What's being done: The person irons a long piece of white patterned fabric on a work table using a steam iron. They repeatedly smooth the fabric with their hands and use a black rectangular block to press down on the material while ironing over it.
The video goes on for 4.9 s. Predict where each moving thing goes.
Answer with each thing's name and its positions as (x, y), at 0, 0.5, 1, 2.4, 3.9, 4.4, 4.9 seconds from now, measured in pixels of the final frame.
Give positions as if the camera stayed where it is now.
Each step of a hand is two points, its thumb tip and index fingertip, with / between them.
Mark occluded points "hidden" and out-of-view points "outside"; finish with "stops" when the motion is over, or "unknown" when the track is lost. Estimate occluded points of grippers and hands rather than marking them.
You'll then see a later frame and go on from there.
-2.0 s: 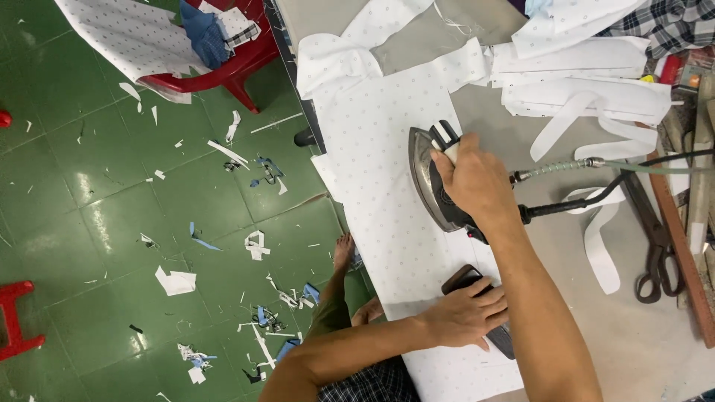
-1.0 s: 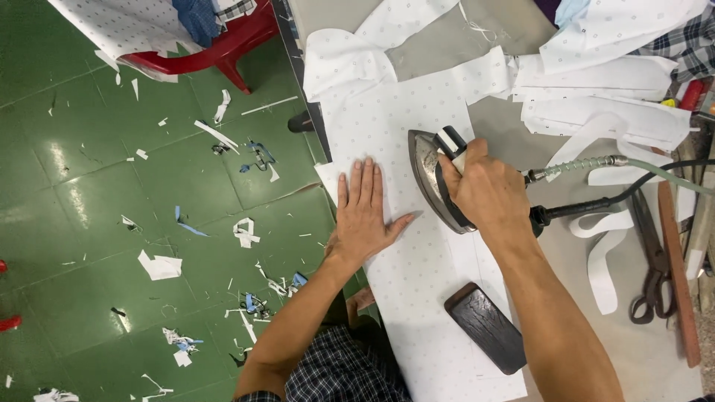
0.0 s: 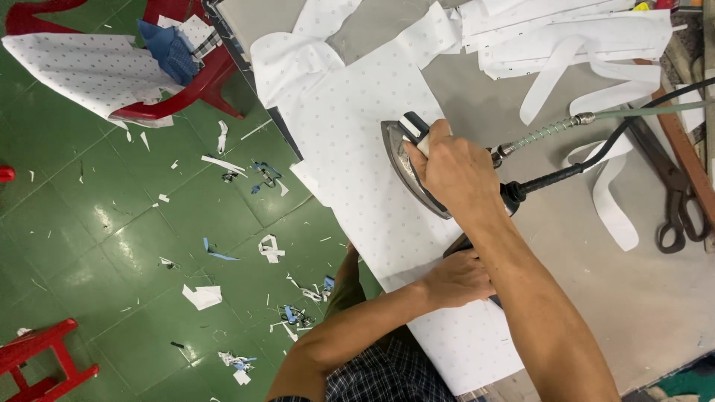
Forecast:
steam iron: (430, 168) (416, 141) (410, 137) (479, 260) (513, 346) (497, 316) (508, 326)
black rectangular pressing block: (480, 274) (479, 269) (478, 269) (392, 134) (402, 138) (399, 137) (429, 185)
left hand: (489, 296)/(484, 288) (488, 296)/(503, 284) (488, 297)/(511, 284) (385, 155)/(426, 124) (383, 156)/(434, 134) (381, 154)/(430, 133) (408, 194)/(458, 185)
right hand: (409, 147)/(439, 151) (395, 120)/(425, 124) (389, 116)/(420, 119) (456, 244)/(480, 245) (504, 339)/(529, 339) (481, 301)/(506, 292) (499, 311)/(518, 307)

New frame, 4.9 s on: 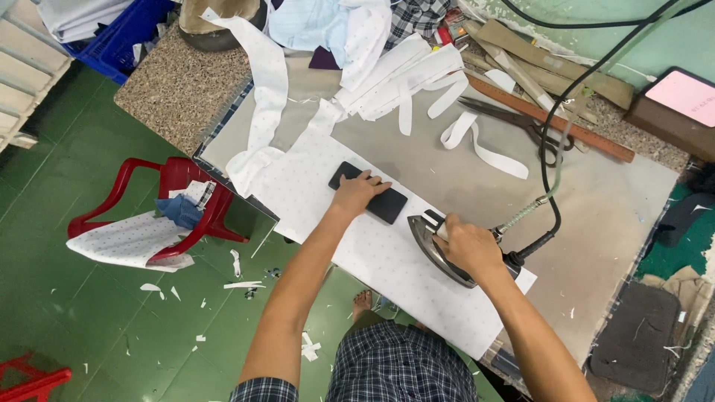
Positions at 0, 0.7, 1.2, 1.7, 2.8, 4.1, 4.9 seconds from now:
steam iron: (450, 249) (453, 250) (454, 251) (450, 246) (350, 169) (356, 172) (508, 280)
black rectangular pressing block: (368, 193) (376, 196) (376, 196) (368, 190) (304, 126) (308, 130) (439, 231)
left hand: (357, 206)/(387, 185) (367, 207)/(394, 189) (369, 207)/(393, 189) (361, 200)/(385, 179) (315, 138)/(313, 111) (321, 147)/(318, 116) (427, 251)/(454, 243)
right hand: (437, 240)/(450, 234) (438, 244)/(453, 236) (438, 244)/(454, 237) (434, 239)/(449, 227) (347, 146)/(371, 159) (344, 151)/(360, 162) (525, 253)/(532, 275)

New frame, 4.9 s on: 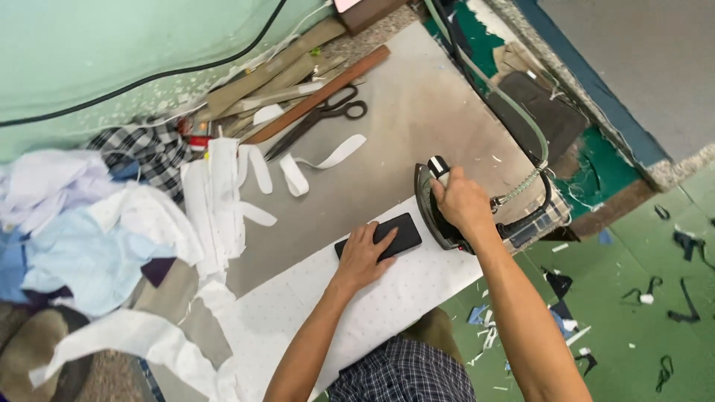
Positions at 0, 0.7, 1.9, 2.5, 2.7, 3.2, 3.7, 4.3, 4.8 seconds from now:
steam iron: (447, 209) (450, 201) (454, 212) (454, 209) (456, 208) (477, 203) (517, 180) (535, 171) (538, 170)
black rectangular pressing block: (378, 240) (379, 240) (381, 240) (381, 240) (382, 241) (385, 243) (448, 208) (452, 196) (452, 196)
left hand: (392, 259)/(395, 232) (398, 257)/(396, 229) (398, 259)/(396, 231) (399, 259)/(397, 230) (399, 259)/(398, 231) (398, 257)/(401, 230) (470, 209)/(441, 195) (467, 193)/(443, 181) (467, 194)/(442, 182)
right hand: (429, 185)/(451, 184) (443, 173)/(465, 183) (447, 178)/(469, 190) (445, 180)/(468, 190) (447, 180)/(468, 190) (458, 193)/(477, 186) (499, 175)/(520, 164) (569, 188)/(556, 174) (570, 187)/(558, 173)

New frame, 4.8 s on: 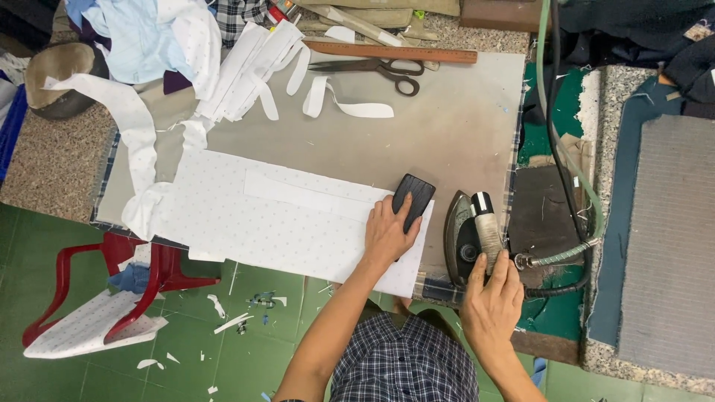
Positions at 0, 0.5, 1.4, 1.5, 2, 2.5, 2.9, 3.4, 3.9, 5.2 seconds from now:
steam iron: (474, 240) (469, 240) (447, 231) (414, 222) (268, 196) (263, 198) (292, 206) (301, 200) (440, 177) (425, 120)
black rectangular pressing block: (407, 210) (407, 209) (259, 189) (229, 189) (184, 187) (185, 189) (188, 191) (206, 186) (360, 198) (250, 137)
left hand: (419, 218)/(410, 193) (420, 219)/(410, 193) (274, 200)/(267, 175) (246, 195)/(230, 175) (201, 189)/(180, 177) (204, 190)/(181, 177) (206, 191)/(184, 179) (223, 196)/(215, 173) (365, 221)/(379, 196) (237, 157)/(260, 119)
right hand: (484, 275)/(484, 255) (483, 272)/(484, 254) (448, 222)/(460, 212) (411, 221)/(422, 199) (260, 201)/(281, 189) (255, 194)/(274, 184) (283, 200)/(302, 188) (293, 194)/(313, 187) (434, 147)/(463, 152) (348, 34)/(340, 24)

